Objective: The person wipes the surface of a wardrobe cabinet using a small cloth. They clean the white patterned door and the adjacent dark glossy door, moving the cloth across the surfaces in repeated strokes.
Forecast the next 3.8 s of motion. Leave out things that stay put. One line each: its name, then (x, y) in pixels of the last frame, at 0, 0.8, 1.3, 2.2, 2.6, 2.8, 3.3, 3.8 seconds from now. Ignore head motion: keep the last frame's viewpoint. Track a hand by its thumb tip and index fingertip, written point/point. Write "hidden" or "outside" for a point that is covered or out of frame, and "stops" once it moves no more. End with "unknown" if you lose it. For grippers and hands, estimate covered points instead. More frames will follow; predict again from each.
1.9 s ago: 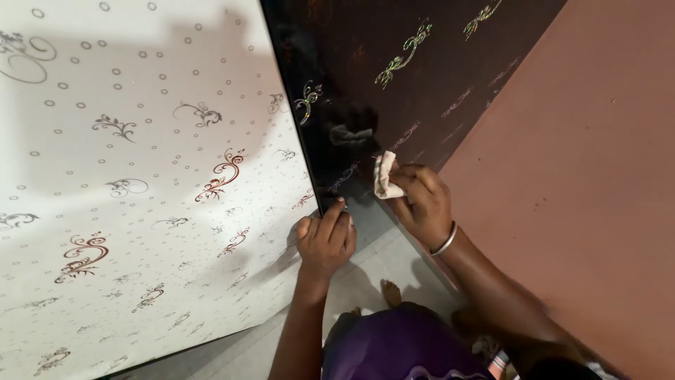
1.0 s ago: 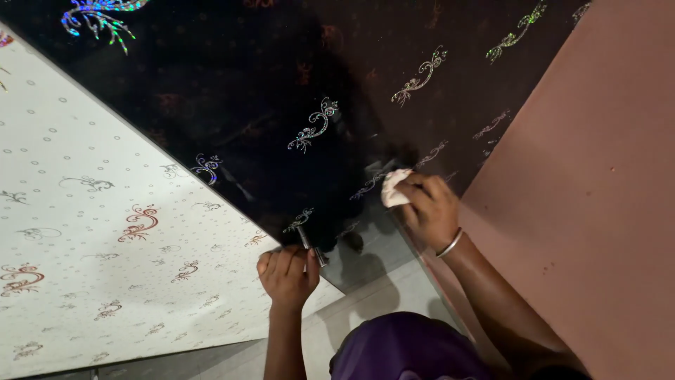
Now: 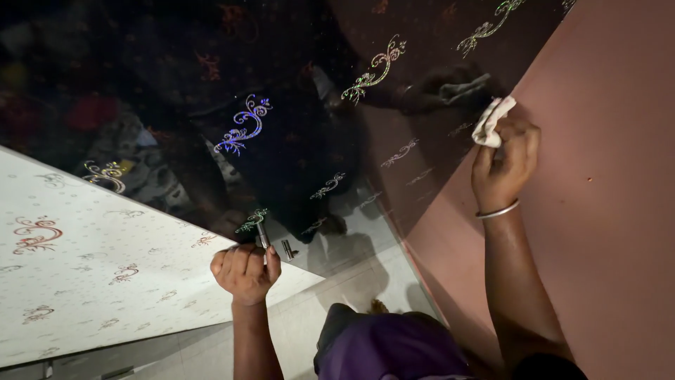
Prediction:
small white cloth: (491, 120) (466, 146) (457, 145) (404, 173) (387, 181) (382, 182) (384, 182) (392, 193)
left hand: (268, 242)/(262, 254) (268, 240)/(261, 249) (266, 241)/(259, 252) (265, 243)/(257, 254) (264, 242)/(256, 254) (262, 243)/(256, 254) (271, 242)/(262, 250) (304, 255)/(297, 258)
right hand: (490, 134)/(494, 127) (459, 153)/(466, 142) (451, 153)/(458, 145) (406, 179)/(406, 168) (392, 190)/(391, 178) (387, 191)/(386, 180) (388, 191)/(385, 178) (390, 199)/(393, 190)

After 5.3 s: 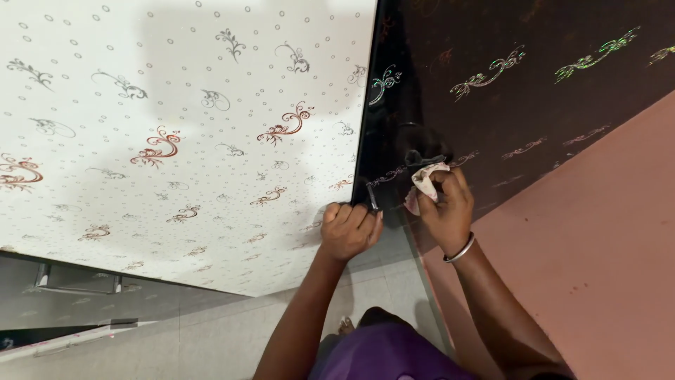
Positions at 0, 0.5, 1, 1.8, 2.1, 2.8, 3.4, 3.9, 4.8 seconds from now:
small white cloth: (427, 182) (403, 186) (383, 190) (371, 178) (369, 193) (370, 186) (399, 191) (469, 148) (390, 182)
right hand: (423, 187)/(429, 177) (406, 194)/(407, 181) (383, 198)/(386, 188) (385, 188)/(373, 176) (385, 200)/(372, 188) (385, 197)/(368, 184) (416, 202)/(402, 188) (467, 161)/(469, 150) (400, 193)/(394, 180)

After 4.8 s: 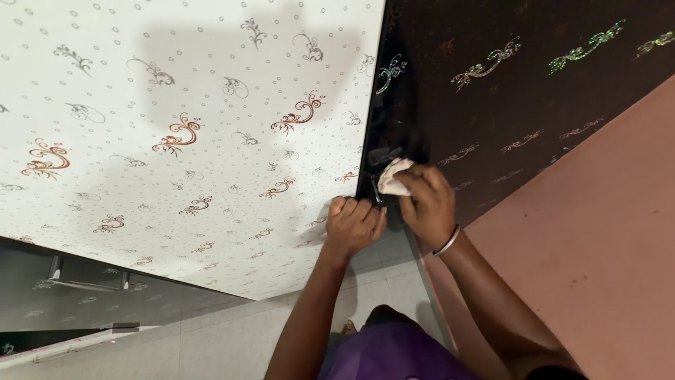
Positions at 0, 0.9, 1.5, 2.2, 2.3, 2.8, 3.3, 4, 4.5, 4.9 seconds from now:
small white cloth: (393, 177) (378, 166) (372, 183) (411, 182) (428, 178) (492, 158) (558, 146) (520, 174) (484, 169) (494, 164)
right hand: (403, 188)/(397, 175) (394, 180)/(378, 165) (385, 197)/(373, 183) (422, 193)/(413, 178) (438, 189)/(431, 174) (490, 167)/(496, 159) (561, 154)/(561, 147) (525, 168)/(533, 159) (477, 182)/(486, 172) (481, 174)/(491, 164)

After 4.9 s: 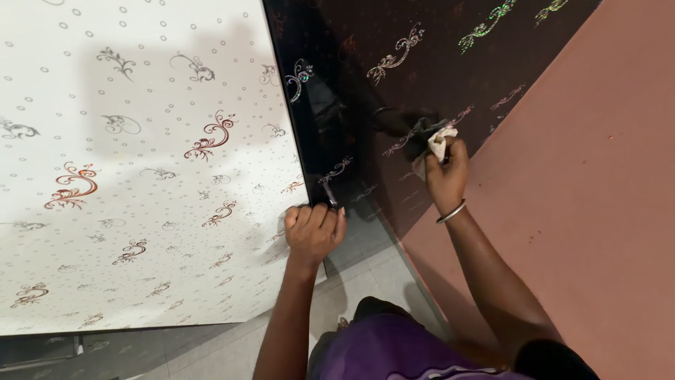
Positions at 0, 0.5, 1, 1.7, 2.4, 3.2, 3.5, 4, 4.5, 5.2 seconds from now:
small white cloth: (441, 142) (355, 190) (352, 194) (338, 187) (315, 195) (344, 194) (337, 210) (335, 206) (332, 199) (328, 188)
left hand: (340, 207)/(332, 214) (339, 207)/(330, 212) (336, 207)/(328, 207) (334, 204)/(325, 209) (330, 209)/(324, 211) (337, 208)/(326, 211) (344, 224)/(325, 205) stops
right hand: (431, 155)/(438, 144) (361, 202)/(359, 190) (356, 203)/(353, 195) (349, 200)/(337, 187) (331, 203)/(317, 193) (350, 206)/(344, 195) (346, 223)/(337, 211) (343, 212)/(336, 202) (336, 229)/(330, 221) (348, 197)/(331, 186)

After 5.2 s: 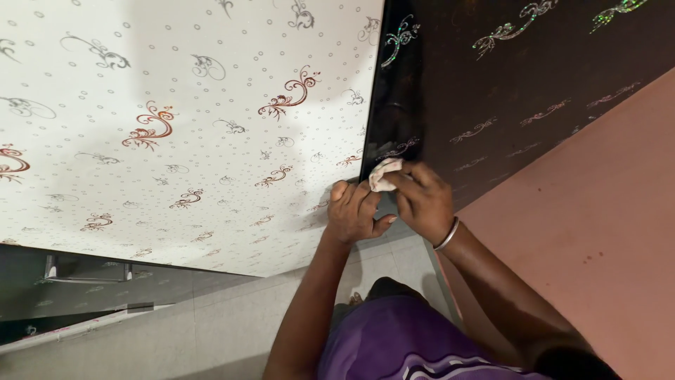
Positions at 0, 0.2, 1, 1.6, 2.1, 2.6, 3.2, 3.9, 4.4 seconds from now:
small white cloth: (384, 174) (382, 175) (388, 179) (393, 179) (394, 186) (391, 193) (390, 172) (384, 185) (389, 179)
right hand: (402, 187)/(388, 173) (400, 189)/(388, 176) (397, 193)/(388, 180) (395, 188)/(394, 178) (398, 194)/(395, 184) (397, 200)/(389, 189) (406, 186)/(395, 172) (396, 200)/(385, 189) (407, 191)/(395, 175)

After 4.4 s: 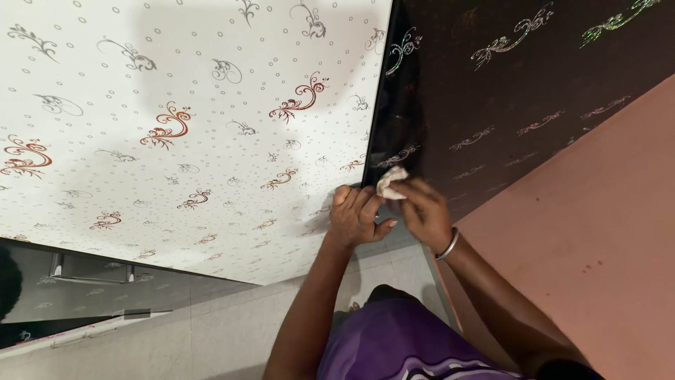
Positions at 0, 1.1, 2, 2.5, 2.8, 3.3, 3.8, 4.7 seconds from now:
small white cloth: (391, 184) (378, 216) (484, 160) (570, 136) (556, 148) (474, 181) (433, 184) (398, 192)
right hand: (409, 196)/(396, 181) (382, 215)/(377, 203) (480, 166)/(488, 160) (558, 148)/(568, 138) (542, 155)/(550, 147) (460, 188)/(471, 175) (431, 183)/(432, 178) (404, 204)/(400, 192)

